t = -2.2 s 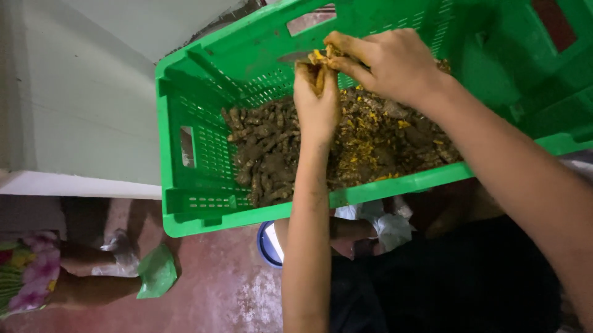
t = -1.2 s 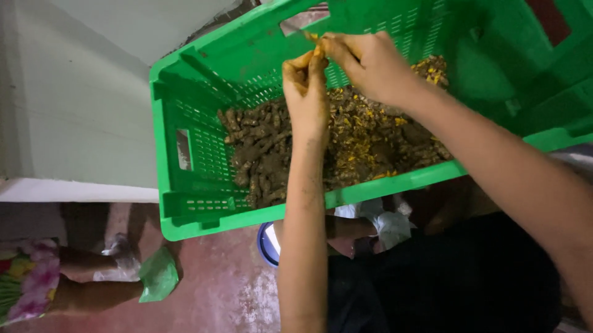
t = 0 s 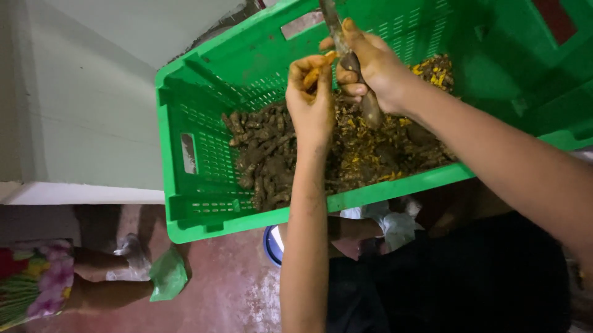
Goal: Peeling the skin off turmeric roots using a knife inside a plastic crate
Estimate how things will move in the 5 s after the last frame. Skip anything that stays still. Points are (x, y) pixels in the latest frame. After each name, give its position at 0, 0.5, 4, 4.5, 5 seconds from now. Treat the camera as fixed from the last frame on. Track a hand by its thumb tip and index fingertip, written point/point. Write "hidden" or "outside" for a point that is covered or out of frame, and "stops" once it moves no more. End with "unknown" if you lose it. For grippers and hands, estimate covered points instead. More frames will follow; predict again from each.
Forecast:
small knife with dark handle: (347, 56) (332, 40) hidden (355, 19) (359, 17)
knobbly unpeeled turmeric root: hidden hidden (337, 73) (336, 49) (336, 50)
left hand: (324, 64)/(321, 65) (326, 65)/(319, 56) (341, 81)/(338, 75) (333, 44)/(340, 47) (331, 51)/(337, 48)
right hand: (344, 25)/(321, 50) (333, 39)/(338, 61) outside (371, 27)/outside outside

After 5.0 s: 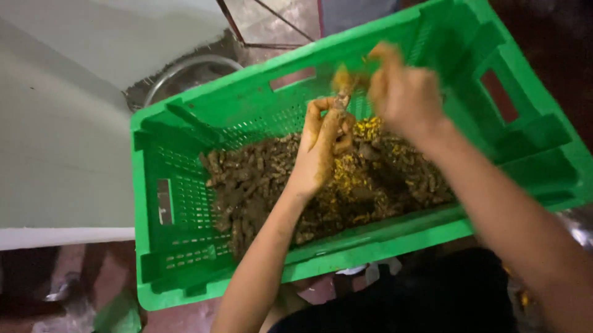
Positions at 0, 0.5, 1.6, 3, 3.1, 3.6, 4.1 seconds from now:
small knife with dark handle: (357, 80) (343, 106) (348, 102) (346, 85) (333, 99) (329, 111) (308, 162)
long curved turmeric root: hidden hidden hidden (308, 106) (308, 111) (290, 119) (295, 125)
left hand: (336, 112)/(340, 108) (353, 121)/(348, 97) (212, 158)/(201, 153) (301, 105)/(292, 83) (302, 104)/(302, 81) (281, 96)/(294, 81) (282, 109)/(284, 87)
right hand: (380, 67)/(375, 55) (358, 96)/(365, 80) (351, 103)/(365, 82) (332, 117)/(335, 124) (327, 128)/(331, 127) (332, 121)/(328, 104) (310, 164)/(315, 134)

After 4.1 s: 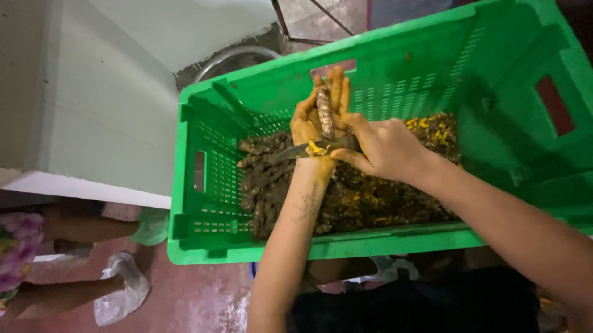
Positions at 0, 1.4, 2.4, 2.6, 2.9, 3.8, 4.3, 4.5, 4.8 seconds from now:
small knife with dark handle: (332, 147) (326, 150) (328, 144) (326, 144) (340, 104) (332, 125) (330, 124) (331, 122) (338, 99)
long curved turmeric root: (325, 113) (325, 118) (325, 116) (325, 116) (330, 125) (328, 118) (325, 117) (326, 113) (335, 122)
left hand: (314, 96)/(320, 75) (314, 99)/(325, 78) (313, 111)/(332, 79) (319, 102)/(329, 79) (314, 104)/(339, 83) (323, 105)/(336, 81) (319, 95)/(333, 77) (322, 93)/(332, 75) (327, 91)/(338, 76)
right hand: (334, 150)/(342, 122) (332, 157)/(342, 129) (330, 150)/(343, 126) (330, 149)/(342, 128) (341, 120)/(358, 96) (335, 134)/(349, 107) (335, 134)/(345, 102) (334, 130)/(346, 100) (344, 121)/(357, 92)

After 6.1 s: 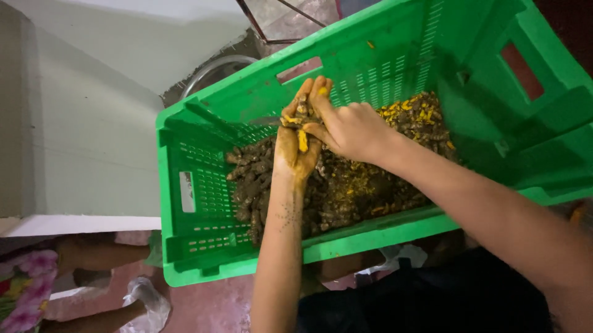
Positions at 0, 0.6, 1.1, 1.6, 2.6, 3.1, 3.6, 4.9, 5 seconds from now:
small knife with dark handle: (301, 121) (302, 123) (312, 101) (320, 87) (326, 88) (322, 97) (310, 124) (294, 151) (295, 154)
long curved turmeric root: (302, 128) (300, 128) (311, 126) (324, 107) (315, 119) (315, 117) (303, 112) (276, 119) (276, 118)
left hand: (297, 100)/(309, 80) (293, 101)/(303, 81) (301, 102)/(314, 86) (314, 98)/(321, 90) (315, 113)/(322, 108) (309, 102)/(311, 99) (293, 96)/(301, 83) (253, 103)/(250, 77) (254, 102)/(251, 76)
right hand: (303, 128)/(317, 94) (303, 129)/(312, 102) (314, 110)/(329, 84) (332, 84)/(337, 89) (333, 93)/(342, 83) (329, 100)/(338, 91) (317, 125)/(322, 113) (300, 157)/(312, 132) (302, 160)/(312, 136)

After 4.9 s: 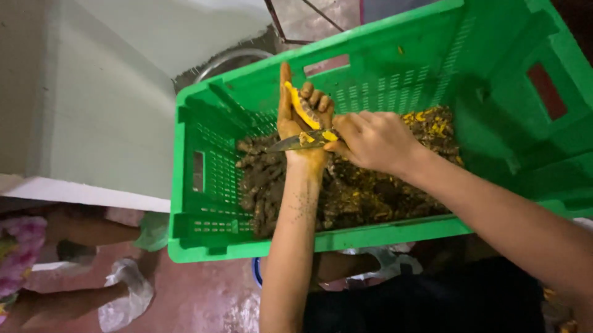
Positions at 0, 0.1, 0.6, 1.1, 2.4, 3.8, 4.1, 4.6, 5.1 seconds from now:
small knife with dark handle: (321, 139) (321, 143) (322, 143) (329, 131) (324, 136) (325, 131) (338, 109) (335, 120) (332, 117)
long curved turmeric root: (303, 107) (303, 106) (315, 102) (318, 101) (310, 108) (315, 115) (318, 120) (319, 118) (314, 115)
left hand: (284, 88)/(283, 63) (285, 87)/(285, 63) (307, 78)/(320, 65) (312, 84)/(322, 66) (301, 88)/(309, 75) (308, 101)/(312, 79) (311, 99)/(312, 76) (310, 99)/(311, 76) (309, 94)/(313, 73)
right hand: (327, 145)/(340, 123) (328, 148)/(339, 127) (329, 150)/(331, 116) (333, 127)/(339, 106) (331, 141)/(336, 119) (332, 134)/(334, 112) (341, 116)/(350, 104) (340, 121)/(342, 105) (339, 120)/(340, 99)

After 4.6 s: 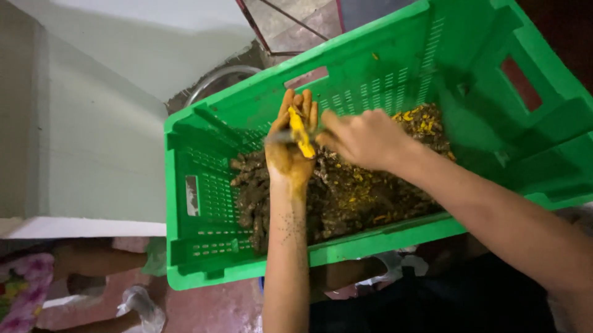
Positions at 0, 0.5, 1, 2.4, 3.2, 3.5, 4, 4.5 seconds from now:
small knife with dark handle: (313, 136) (309, 133) (316, 115) (322, 100) (315, 139) (317, 148) (314, 156) (314, 159)
long curved turmeric root: (301, 133) (296, 131) (304, 129) (325, 125) (315, 113) (306, 121) (304, 124) (303, 125)
left hand: (289, 116)/(288, 93) (288, 111)/(290, 90) (290, 106)/(291, 83) (316, 108)/(312, 91) (308, 105)/(309, 80) (300, 104)/(302, 79) (291, 100)/(295, 81) (290, 104)/(296, 87)
right hand: (318, 137)/(319, 120) (316, 136)/(317, 114) (319, 123)/(328, 103) (330, 112)/(339, 95) (320, 140)/(326, 132) (322, 151)/(319, 137) (321, 162)/(322, 138) (316, 167)/(321, 139)

